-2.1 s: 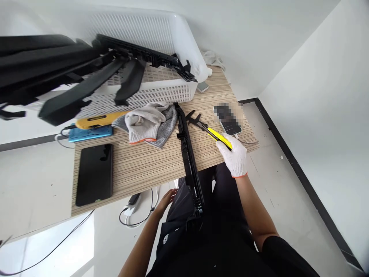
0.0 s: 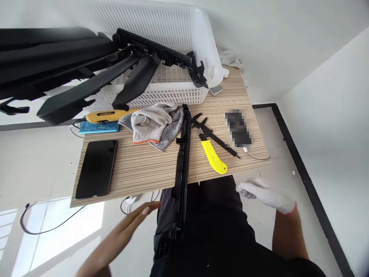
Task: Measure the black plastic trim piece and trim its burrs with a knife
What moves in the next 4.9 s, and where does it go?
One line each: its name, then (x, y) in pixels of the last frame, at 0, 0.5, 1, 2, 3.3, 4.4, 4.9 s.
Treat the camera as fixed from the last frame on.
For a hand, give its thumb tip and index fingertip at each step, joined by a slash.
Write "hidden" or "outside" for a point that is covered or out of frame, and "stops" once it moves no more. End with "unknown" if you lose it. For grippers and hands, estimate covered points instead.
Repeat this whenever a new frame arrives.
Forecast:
yellow utility knife: (212, 155) (212, 155) (212, 155) (211, 152) (215, 161) (220, 157) (220, 160)
long black plastic trim piece: (182, 173) (182, 173) (182, 173) (182, 178) (198, 169) stops
left hand: (149, 210)/(158, 207) (237, 126)/(236, 109) (203, 144)/(202, 132) (189, 161)/(181, 161) (181, 198)/(180, 184) outside unknown
right hand: (240, 182)/(240, 194) (223, 157)/(224, 172) (222, 158)/(220, 164) (214, 160)/(216, 147) (216, 165)/(216, 155) (223, 160)/(222, 153) (222, 163)/(220, 154)

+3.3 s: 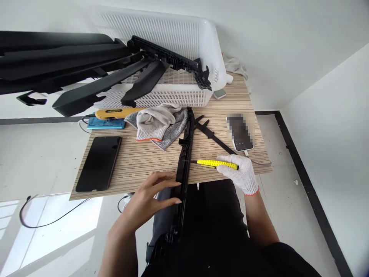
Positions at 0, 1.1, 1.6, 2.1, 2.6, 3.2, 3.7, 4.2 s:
long black plastic trim piece: (182, 175) (182, 175) (182, 175) (182, 175) (182, 175) (198, 174) stops
left hand: (179, 199)/(179, 185) outside unknown
right hand: (215, 168)/(216, 157) (223, 163)/(222, 156) (222, 165)/(221, 157) (219, 170)/(218, 160) (216, 170)/(216, 160) (216, 170)/(214, 158) (213, 176)/(212, 159) (220, 170)/(220, 157)

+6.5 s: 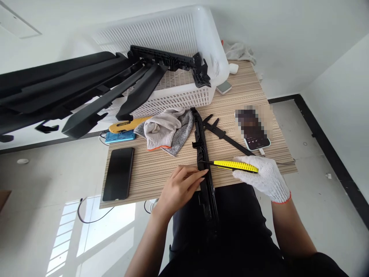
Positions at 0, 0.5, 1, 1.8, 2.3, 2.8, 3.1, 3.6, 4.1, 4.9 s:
yellow utility knife: (233, 165) (233, 161) (231, 161) (236, 162) (235, 168) (237, 161) (235, 167) (236, 164) (240, 159) (240, 161)
left hand: (200, 179)/(207, 171) (249, 119)/(245, 102) (233, 115)/(240, 101) (198, 177)/(201, 175) (198, 177)/(200, 177) (198, 178)/(200, 177) (198, 178)/(200, 177) (197, 177)/(199, 178) (207, 175)/(191, 164) (185, 151)/(174, 153)
right hand: (234, 170)/(234, 157) (232, 168)/(233, 157) (231, 169)/(232, 157) (236, 172)/(236, 158) (236, 173)/(235, 159) (236, 172)/(235, 158) (236, 173)/(235, 159) (235, 171)/(234, 157) (240, 166)/(239, 153) (237, 167)/(237, 155)

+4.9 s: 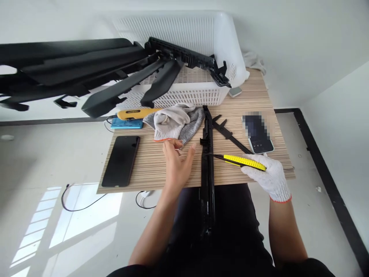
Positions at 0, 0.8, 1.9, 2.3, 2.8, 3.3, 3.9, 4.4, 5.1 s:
yellow utility knife: (242, 161) (236, 163) (234, 163) (237, 170) (239, 166) (242, 159) (238, 173) stops
long black plastic trim piece: (208, 171) (208, 171) (206, 173) (206, 171) (206, 174) (206, 174) (210, 185) (210, 185) (206, 172)
left hand: (190, 144)/(180, 145) (241, 137)/(242, 125) (211, 188)/(207, 188) (208, 183)/(205, 190) (203, 185)/(202, 191) (211, 191)/(198, 205) (261, 136)/(251, 121) (232, 151)/(234, 148) (214, 193)/(206, 201)
right hand: (239, 166)/(240, 155) (235, 171)/(235, 157) (235, 170)/(234, 157) (240, 176)/(236, 163) (241, 173)/(239, 160) (242, 169)/(241, 158) (240, 181)/(236, 167) stops

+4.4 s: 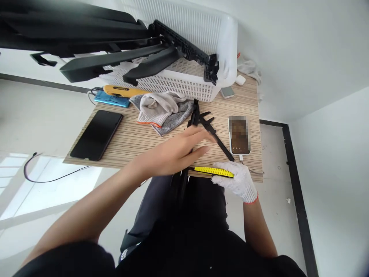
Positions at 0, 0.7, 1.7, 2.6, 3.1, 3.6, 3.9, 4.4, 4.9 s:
yellow utility knife: (212, 171) (212, 170) (223, 174) (223, 175) (222, 175) (233, 193) (229, 210) (223, 199) (225, 196)
long black plastic trim piece: (182, 177) (184, 165) (195, 165) (192, 165) stops
left hand: (206, 146)/(210, 146) (186, 186)/(177, 193) (196, 190)/(189, 194) (199, 145)/(198, 121) (219, 121)/(238, 110) (184, 201)/(186, 189) (197, 189)/(197, 185) (188, 178)/(189, 185) (181, 170)/(176, 185)
right hand: (210, 179)/(212, 165) (211, 180)/(213, 165) (221, 179)/(223, 168) (222, 181)/(223, 170) (221, 183)/(222, 170) (232, 197)/(230, 183) (227, 219)/(227, 201) (220, 209)/(220, 193) (225, 202)/(226, 187)

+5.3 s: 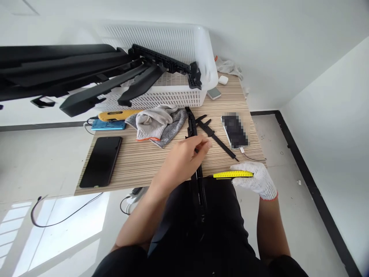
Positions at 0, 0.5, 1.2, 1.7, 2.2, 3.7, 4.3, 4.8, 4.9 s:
yellow utility knife: (231, 174) (232, 168) (232, 169) (232, 169) (232, 170) (229, 166) (229, 168) (227, 165) (226, 170)
left hand: (209, 142)/(208, 147) (223, 126)/(238, 115) (222, 128)/(238, 122) (221, 126)/(235, 123) (219, 125)/(236, 122) (236, 133)/(228, 114) (194, 150)/(197, 142) (187, 158)/(189, 151) (188, 158)/(191, 151)
right hand: (231, 180)/(229, 167) (232, 175)/(230, 163) (232, 176)/(230, 164) (232, 176)/(230, 164) (232, 177)/(230, 165) (230, 172)/(228, 160) (230, 174)/(228, 162) stops

